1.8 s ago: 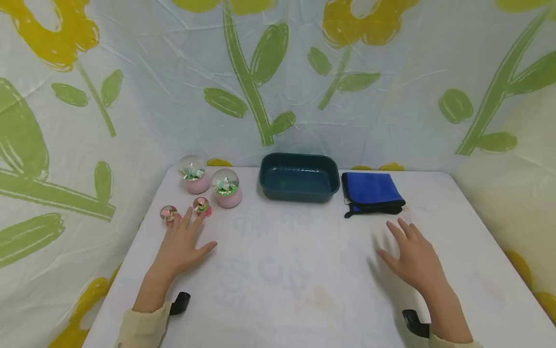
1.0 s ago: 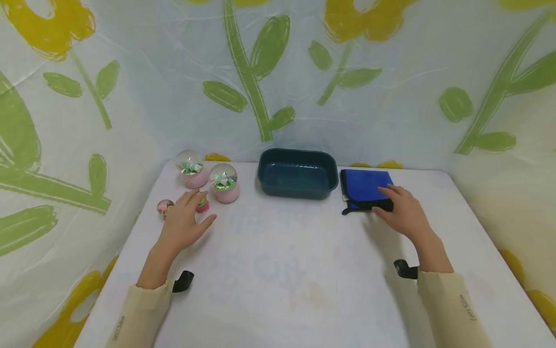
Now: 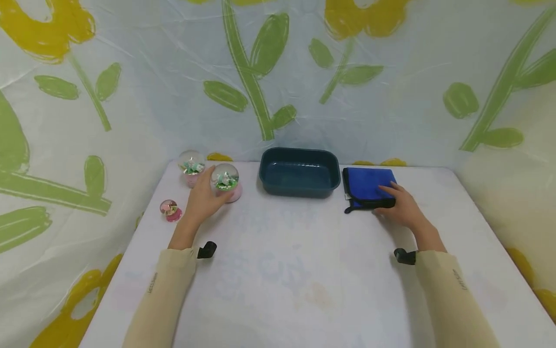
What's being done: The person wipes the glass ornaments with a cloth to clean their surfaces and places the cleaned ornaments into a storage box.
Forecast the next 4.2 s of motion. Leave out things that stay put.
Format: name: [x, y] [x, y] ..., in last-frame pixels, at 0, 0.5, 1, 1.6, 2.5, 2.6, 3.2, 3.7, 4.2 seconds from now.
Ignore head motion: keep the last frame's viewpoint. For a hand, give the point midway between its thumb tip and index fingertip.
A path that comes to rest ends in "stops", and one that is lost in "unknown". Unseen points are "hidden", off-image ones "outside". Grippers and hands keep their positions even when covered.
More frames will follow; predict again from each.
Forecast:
large glass snow globe with pink base: [226, 183] [227, 182] [228, 183] [229, 182] [232, 179] [232, 179] [237, 177] [243, 178] [257, 184]
blue and black cleaning cloth: [369, 188] [369, 188] [370, 185] [369, 185] [368, 186] [369, 186] [367, 186] [372, 176] [366, 182]
left hand: [233, 180] [237, 175] [238, 174] [240, 172] [244, 178] [246, 179] [249, 184] [252, 184] [262, 189]
right hand: [387, 199] [385, 198] [387, 194] [392, 183] [395, 181] [394, 182] [395, 185] [398, 170] [389, 173]

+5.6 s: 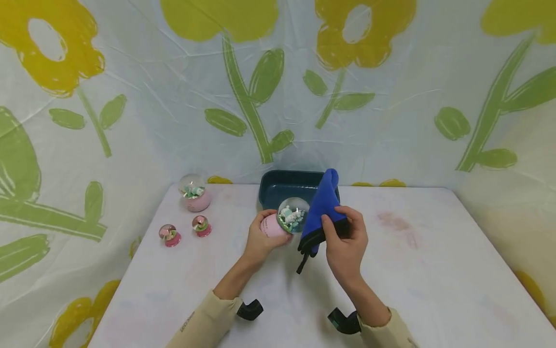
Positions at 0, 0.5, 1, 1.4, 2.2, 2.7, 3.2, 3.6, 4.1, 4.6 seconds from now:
large glass snow globe with pink base: [287, 218] [283, 216] [281, 214] [285, 215] [279, 215] [275, 220] [273, 222] [281, 225] [286, 227] [280, 238]
blue and black cleaning cloth: [323, 212] [312, 201] [311, 198] [313, 205] [310, 217] [307, 227] [305, 233] [312, 231] [312, 233] [305, 231]
left hand: [293, 225] [289, 223] [286, 219] [288, 221] [280, 217] [275, 219] [274, 221] [284, 223] [290, 227] [291, 232]
right hand: [339, 212] [319, 208] [315, 214] [321, 209] [321, 219] [313, 223] [320, 224] [314, 222] [313, 224] [299, 252]

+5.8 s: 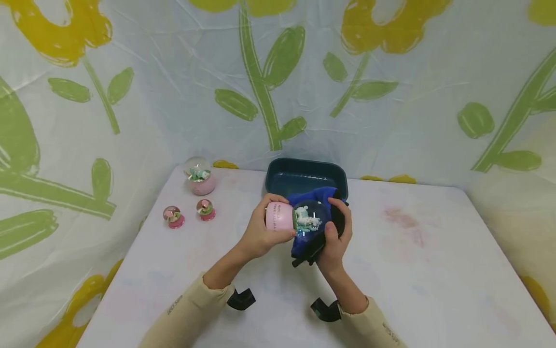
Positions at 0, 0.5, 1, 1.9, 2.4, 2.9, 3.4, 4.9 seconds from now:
large glass snow globe with pink base: [296, 218] [300, 218] [294, 221] [306, 223] [295, 234] [301, 235] [298, 225] [304, 231]
blue and black cleaning cloth: [321, 224] [328, 223] [312, 230] [335, 227] [316, 243] [326, 239] [327, 231] [332, 236]
left hand: [300, 218] [306, 218] [306, 224] [313, 224] [309, 238] [305, 229] stops
right hand: [338, 209] [335, 216] [310, 225] [338, 218] [312, 235] [341, 220] [329, 219] [350, 213]

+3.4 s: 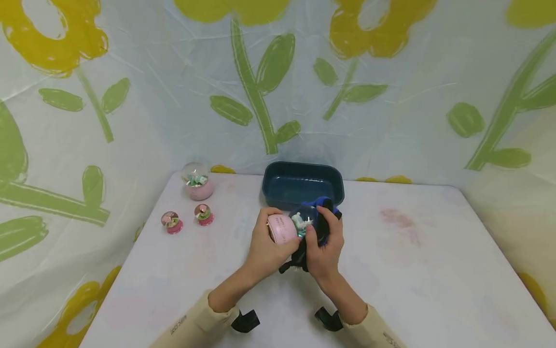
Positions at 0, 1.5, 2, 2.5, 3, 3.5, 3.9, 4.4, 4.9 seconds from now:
large glass snow globe with pink base: [292, 225] [297, 231] [297, 226] [293, 225] [294, 230] [297, 222] [299, 227] [286, 236] [292, 234]
blue and black cleaning cloth: [320, 230] [324, 234] [321, 233] [312, 233] [318, 238] [320, 232] [325, 225] [310, 247] [318, 244]
right hand: [322, 218] [342, 212] [336, 217] [312, 224] [321, 217] [342, 212] [338, 215] [308, 222] [328, 215]

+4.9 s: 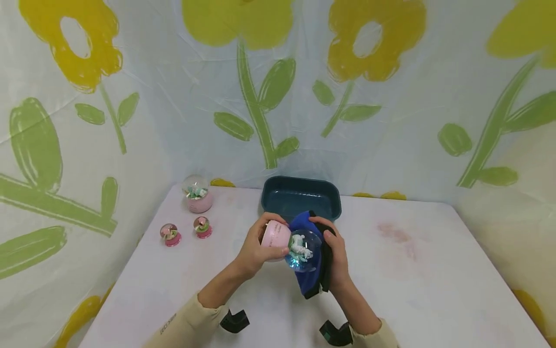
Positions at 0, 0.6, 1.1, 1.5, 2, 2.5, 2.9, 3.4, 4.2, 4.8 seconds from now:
large glass snow globe with pink base: [291, 245] [290, 231] [289, 234] [295, 237] [288, 238] [290, 240] [291, 240] [291, 246] [281, 242] [279, 224]
blue and black cleaning cloth: [316, 254] [318, 233] [311, 240] [319, 245] [314, 240] [318, 242] [317, 241] [319, 238] [303, 232] [310, 235]
left hand: [295, 237] [294, 225] [301, 228] [297, 236] [293, 232] [298, 242] [295, 239] [294, 246] [294, 243] [285, 214]
right hand: [326, 226] [324, 225] [313, 223] [331, 215] [323, 229] [323, 233] [329, 224] [336, 225] [314, 220] [328, 220]

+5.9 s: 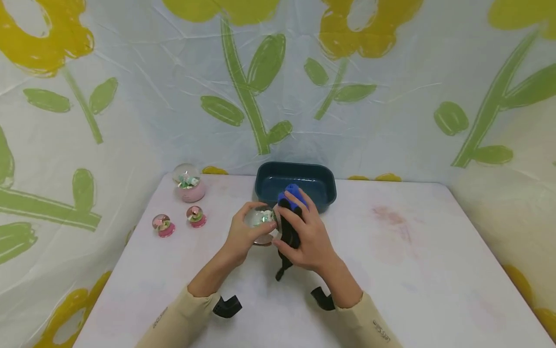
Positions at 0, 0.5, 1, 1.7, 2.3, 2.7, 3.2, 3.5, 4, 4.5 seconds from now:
large glass snow globe with pink base: [268, 224] [275, 223] [275, 231] [280, 217] [274, 229] [278, 224] [283, 217] [283, 216] [274, 214] [267, 228]
blue and black cleaning cloth: [290, 221] [296, 226] [305, 237] [308, 223] [302, 242] [307, 231] [312, 223] [316, 222] [304, 219] [304, 238]
left hand: [281, 216] [286, 225] [287, 231] [290, 218] [288, 227] [285, 217] [288, 213] [291, 213] [290, 214] [281, 224]
right hand: [286, 225] [296, 217] [312, 216] [314, 211] [298, 224] [314, 214] [329, 210] [327, 212] [305, 211] [298, 218]

